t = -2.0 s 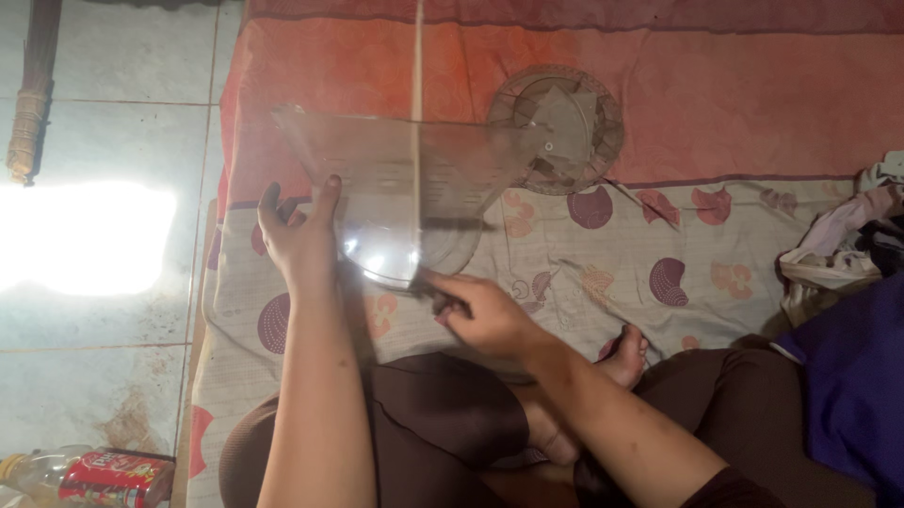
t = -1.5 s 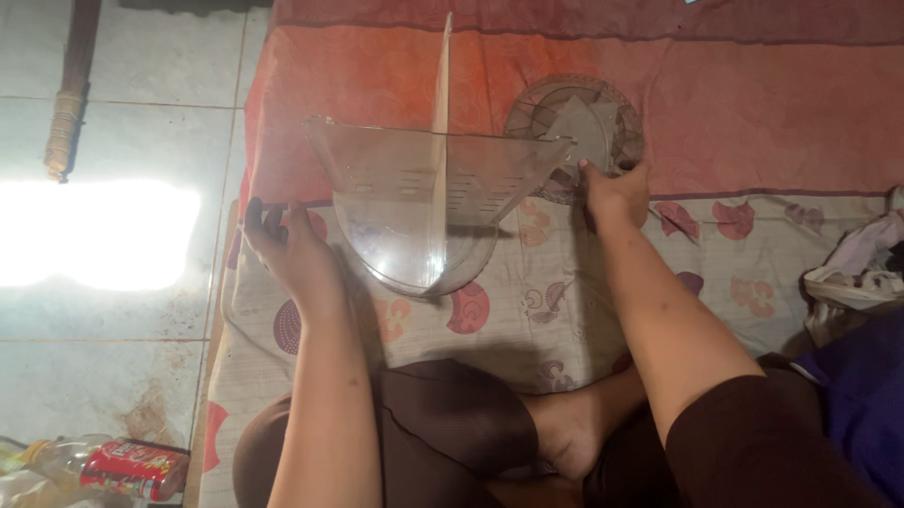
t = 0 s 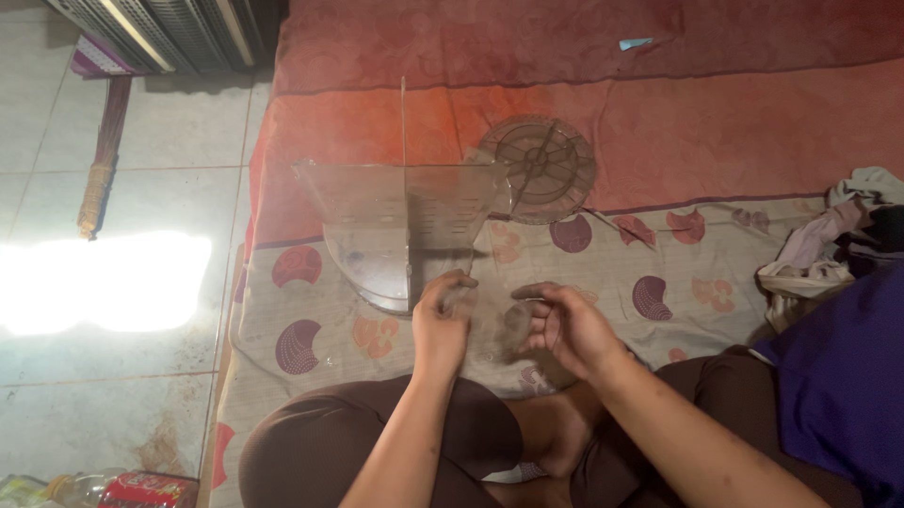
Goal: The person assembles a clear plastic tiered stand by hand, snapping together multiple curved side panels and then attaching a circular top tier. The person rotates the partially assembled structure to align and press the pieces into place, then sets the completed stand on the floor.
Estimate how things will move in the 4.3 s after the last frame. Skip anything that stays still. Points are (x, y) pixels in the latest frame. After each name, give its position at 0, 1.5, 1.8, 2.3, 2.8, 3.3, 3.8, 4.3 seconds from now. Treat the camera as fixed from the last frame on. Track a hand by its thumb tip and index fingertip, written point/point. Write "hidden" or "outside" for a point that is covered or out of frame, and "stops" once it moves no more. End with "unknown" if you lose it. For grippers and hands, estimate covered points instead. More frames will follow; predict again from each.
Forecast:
clear plastic stand with crossed panels: (403, 226) (400, 204) (403, 202) (407, 201) (404, 194) (405, 197) (415, 206) (415, 205)
clear plastic quarter-circle shelf: (492, 322) (466, 236) (468, 235) (472, 232) (470, 224) (472, 227) (463, 234) (463, 234)
left hand: (473, 295)/(471, 283) (389, 268)/(405, 280) (382, 268)/(403, 279) (392, 261)/(406, 284) (393, 260)/(409, 268) (425, 266)/(419, 275) (470, 275)/(421, 252) (459, 275)/(413, 248)
right hand: (536, 294)/(513, 290) (469, 254)/(484, 254) (470, 260)/(479, 254) (471, 253)/(483, 252) (464, 237)/(464, 227) (466, 239)/(465, 230) (529, 286)/(542, 259) (541, 293)/(539, 281)

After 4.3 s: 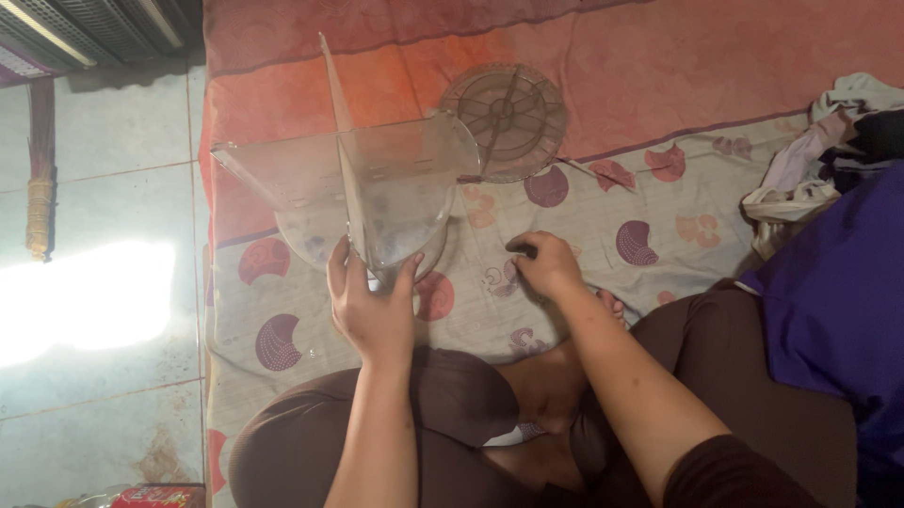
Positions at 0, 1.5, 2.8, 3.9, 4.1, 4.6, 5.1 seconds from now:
clear plastic stand with crossed panels: (353, 190) (351, 183) (327, 185) (323, 183) (313, 186) (331, 192) (339, 187)
clear plastic quarter-circle shelf: (403, 216) (403, 216) (426, 192) (420, 194) (417, 193) (400, 199) (405, 199)
tiny clear clip: (511, 255) (407, 286) (359, 228) (378, 253) hidden hidden hidden
left hand: (417, 257)/(362, 237) (385, 302)/(390, 287) (354, 233)/(352, 225) (388, 255)/(374, 255) (380, 270)/(361, 260) (197, 353)/(186, 343) (244, 318)/(248, 318)
right hand: (518, 259)/(514, 247) (428, 285)/(428, 262) (456, 205)/(455, 188) (452, 202)/(456, 190) (456, 200)/(455, 189) (449, 205)/(450, 201) (450, 207)/(450, 201)

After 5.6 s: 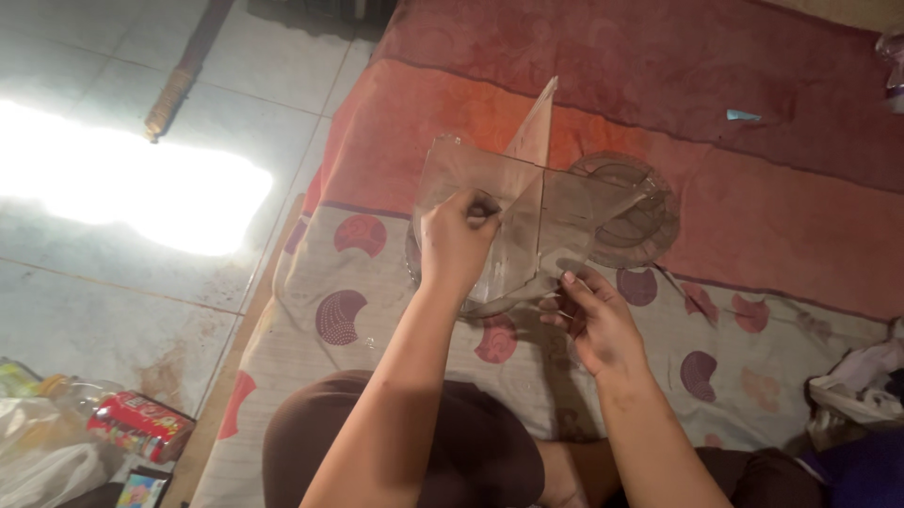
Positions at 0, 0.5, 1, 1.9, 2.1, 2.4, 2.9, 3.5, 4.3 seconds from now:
clear plastic stand with crossed panels: (516, 219) (484, 209) (475, 212) (463, 204) (463, 202) (489, 205) (514, 235) (514, 235) (513, 210)
clear plastic quarter-circle shelf: (565, 257) (552, 240) (544, 243) (536, 237) (537, 235) (551, 235) (561, 265) stops
tiny clear clip: hidden hidden hidden hidden hidden hidden (527, 378) (540, 337) (506, 224)
left hand: (498, 217)/(491, 206) (501, 226)/(500, 205) (504, 228)/(496, 214) (500, 229)/(493, 218) (499, 230)/(498, 220) (485, 216)/(478, 209) (397, 242)/(397, 225) (534, 337)/(548, 321) (499, 250)/(504, 222)
right hand: (572, 274)/(563, 272) (583, 272)/(577, 273) (581, 271)/(575, 270) (577, 270)/(569, 269) (577, 265)/(568, 264) (593, 269)/(580, 268) (529, 394)/(531, 378) (552, 339)/(545, 337) (562, 297)/(556, 294)

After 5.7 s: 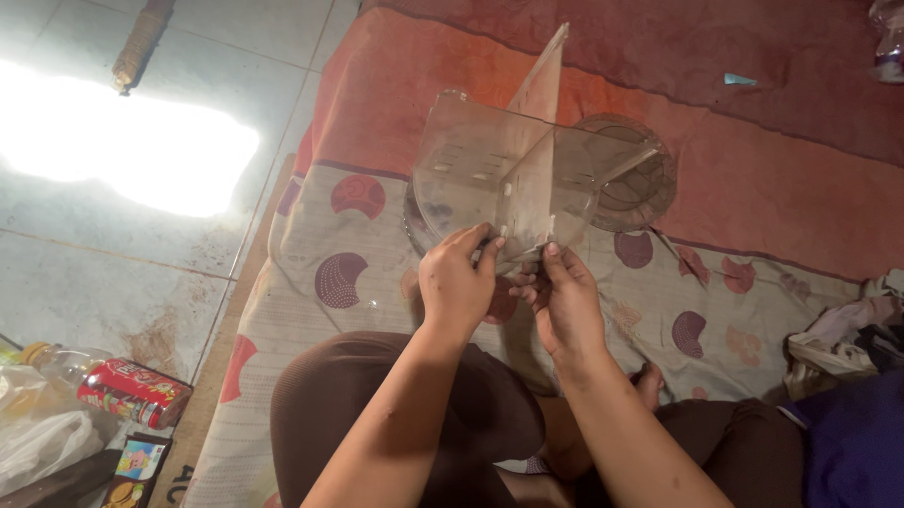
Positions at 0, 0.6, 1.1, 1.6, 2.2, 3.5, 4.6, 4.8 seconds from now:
clear plastic stand with crossed panels: (516, 176) (514, 169) (517, 200) (537, 198) (564, 198) stops
clear plastic quarter-circle shelf: (568, 214) (561, 214) (561, 255) hidden hidden hidden hidden hidden
clear plastic quarter-circle shelf: hidden hidden hidden (632, 185) (617, 189) (586, 264) (615, 264) (617, 264)
left hand: (498, 240)/(487, 224) (489, 245)/(492, 226) (503, 251)/(416, 234) (477, 191)/(415, 129) (558, 265)/(561, 200) (550, 306)/(559, 234) (547, 299)/(555, 237) (544, 298)/(554, 237)
right hand: (554, 244)/(538, 251) (550, 240)/(532, 248) (519, 297)/(508, 303) (590, 284)/(583, 276) (597, 187)/(602, 185) (597, 278)/(602, 257) (596, 264)/(608, 239) (597, 265)/(610, 240)

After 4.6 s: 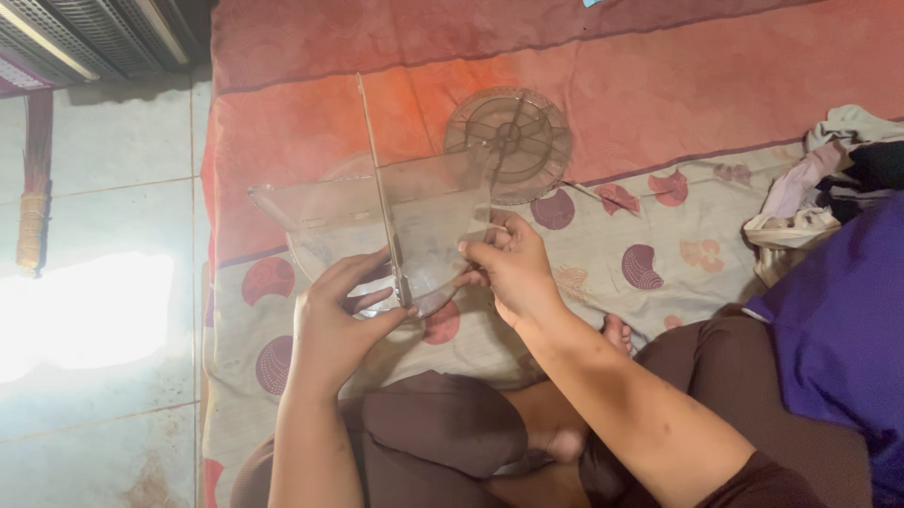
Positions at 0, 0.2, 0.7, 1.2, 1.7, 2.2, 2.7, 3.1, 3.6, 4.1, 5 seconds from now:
clear plastic quarter-circle shelf: (441, 254) (441, 253) (441, 250) (435, 255) (435, 255) (435, 255) (435, 255) (435, 255) (443, 242) stops
tiny clear clip: hidden hidden hidden hidden hidden (514, 313) (432, 368) (351, 272) (384, 271) (389, 277) (320, 229)
left hand: (408, 310)/(391, 249) (406, 310)/(391, 249) (413, 308)/(387, 254) (411, 297)/(366, 214) (313, 267)/(311, 237) (245, 293)/(249, 279) (413, 377)/(415, 358) (347, 275)/(341, 259) (381, 274)/(382, 267) (400, 318)/(383, 281) (351, 262)/(332, 256)
right hand: (466, 245)/(477, 212) (466, 246)/(477, 213) (458, 249)/(459, 214) (539, 286)/(544, 261) (541, 325)/(557, 303) (513, 317)/(517, 307) (450, 361)/(443, 353) (480, 285)/(480, 286) (476, 258)/(467, 264) (484, 254)/(474, 262) (483, 254)/(473, 261)

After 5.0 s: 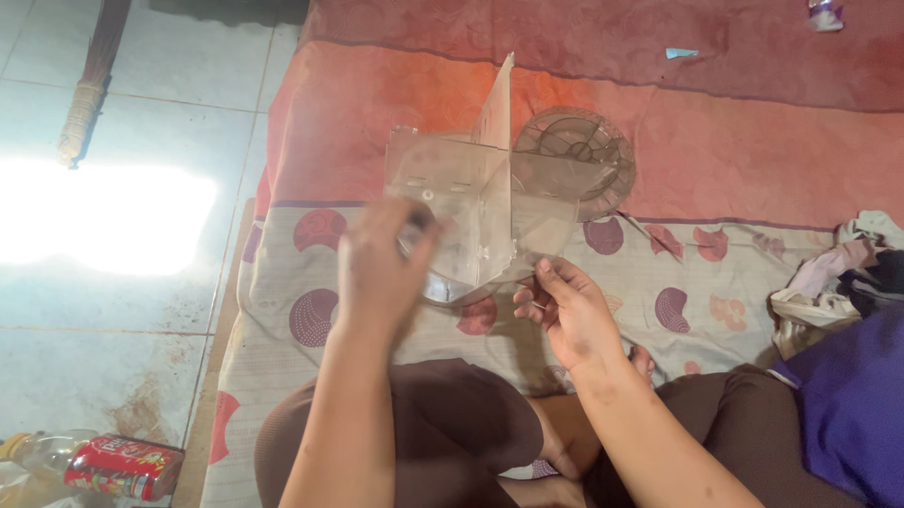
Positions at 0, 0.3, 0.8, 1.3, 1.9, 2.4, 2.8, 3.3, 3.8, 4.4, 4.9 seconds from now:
tiny clear clip: (427, 195) (428, 199) (460, 244) (473, 255) (483, 273) hidden hidden hidden hidden hidden hidden
tiny clear clip: hidden hidden hidden hidden hidden hidden (584, 316) (550, 322) (466, 224) (489, 207) (489, 216)
left hand: (446, 234)/(427, 224) (429, 210)/(428, 204) (457, 242)/(453, 243) (469, 295)/(461, 259) (486, 285)/(469, 276) (457, 246)/(436, 232) (422, 218)/(419, 211) (547, 331)/(547, 320) (465, 226)/(461, 219) (485, 215)/(484, 206) (481, 286)/(482, 207)
right hand: (547, 263)/(533, 267) (544, 266)/(531, 271) (543, 265)/(529, 271) (545, 263)/(529, 270) (544, 256)/(533, 266) (593, 304)/(595, 288) (585, 320)/(594, 313) (556, 328)/(552, 319) (577, 260)/(563, 253) (562, 265)/(554, 269) (566, 265)/(551, 258)

